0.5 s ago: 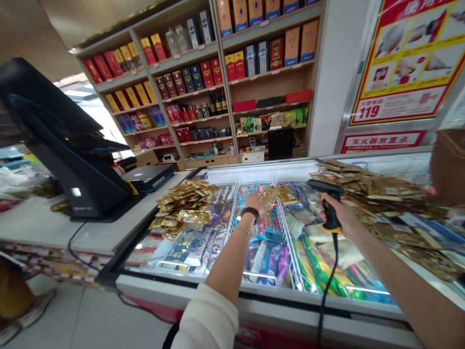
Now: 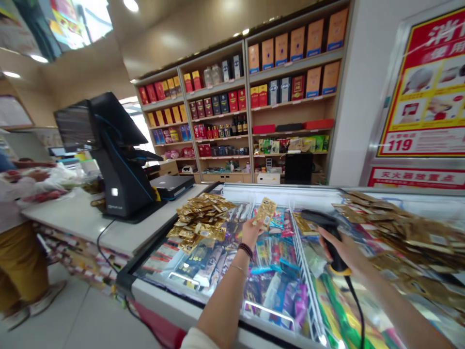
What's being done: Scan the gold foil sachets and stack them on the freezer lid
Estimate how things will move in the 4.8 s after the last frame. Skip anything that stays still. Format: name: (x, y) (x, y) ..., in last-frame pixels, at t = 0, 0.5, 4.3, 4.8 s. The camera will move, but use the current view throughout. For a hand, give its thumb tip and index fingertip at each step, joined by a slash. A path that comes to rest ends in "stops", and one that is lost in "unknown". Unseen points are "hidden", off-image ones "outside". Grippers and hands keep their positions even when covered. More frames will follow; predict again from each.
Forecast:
black handheld barcode scanner: (327, 236) (289, 234) (330, 235) (271, 223)
gold foil sachet: (304, 225) (304, 225) (273, 213) (245, 211)
left hand: (268, 216)/(263, 219) (253, 212)/(253, 218) (270, 211)/(267, 213) (243, 211)/(240, 217)
right hand: (313, 227)/(321, 237) (279, 233)/(289, 247) (313, 226)/(323, 238) (263, 225)/(270, 236)

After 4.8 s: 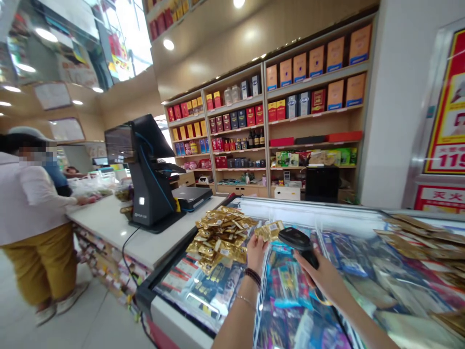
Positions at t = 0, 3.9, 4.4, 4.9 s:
black handheld barcode scanner: (303, 249) (335, 253) (324, 266) (320, 268)
left hand: (266, 230)/(263, 236) (277, 228)/(280, 237) (275, 227)/(275, 232) (274, 228)/(274, 233)
right hand: (293, 250)/(301, 265) (321, 247)/(330, 265) (313, 269)/(326, 287) (312, 275)/(325, 291)

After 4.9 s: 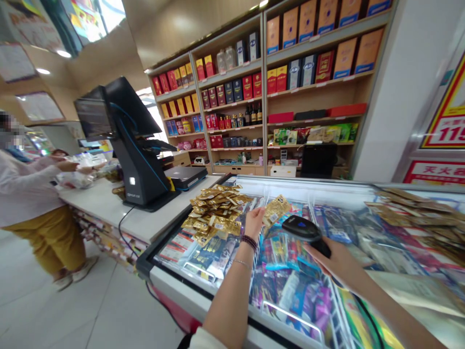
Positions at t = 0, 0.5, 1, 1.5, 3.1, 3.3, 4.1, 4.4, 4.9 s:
black handheld barcode scanner: (310, 237) (312, 235) (301, 223) (410, 241) (376, 233) (335, 227) (327, 235) (329, 236) (313, 228)
gold foil sachet: (275, 209) (256, 204) (220, 190) hidden hidden hidden hidden hidden hidden
gold foil sachet: hidden hidden hidden hidden hidden (283, 210) (284, 213) (285, 213) (246, 197)
left hand: (268, 203)/(268, 208) (251, 201)/(250, 200) (216, 189)/(208, 184) (269, 207)/(269, 200) unknown
right hand: (301, 243)/(313, 256) (307, 239)/(317, 259) (291, 224)/(298, 246) (388, 229)/(382, 234) (355, 220)/(364, 233) (317, 223)/(324, 240) (314, 237)/(326, 256) (315, 236)/(328, 258) unknown

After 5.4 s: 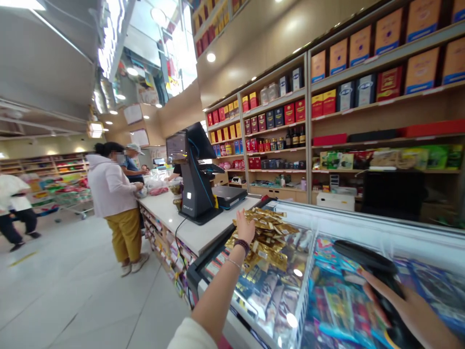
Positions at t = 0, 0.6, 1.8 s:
black handheld barcode scanner: (376, 276) outside outside
gold foil sachet: outside outside (349, 250)
left hand: (253, 222)/(246, 210) (424, 291)/(430, 278) (336, 243)/(335, 248)
right hand: (355, 271)/(372, 291) outside (432, 287)/(459, 319)

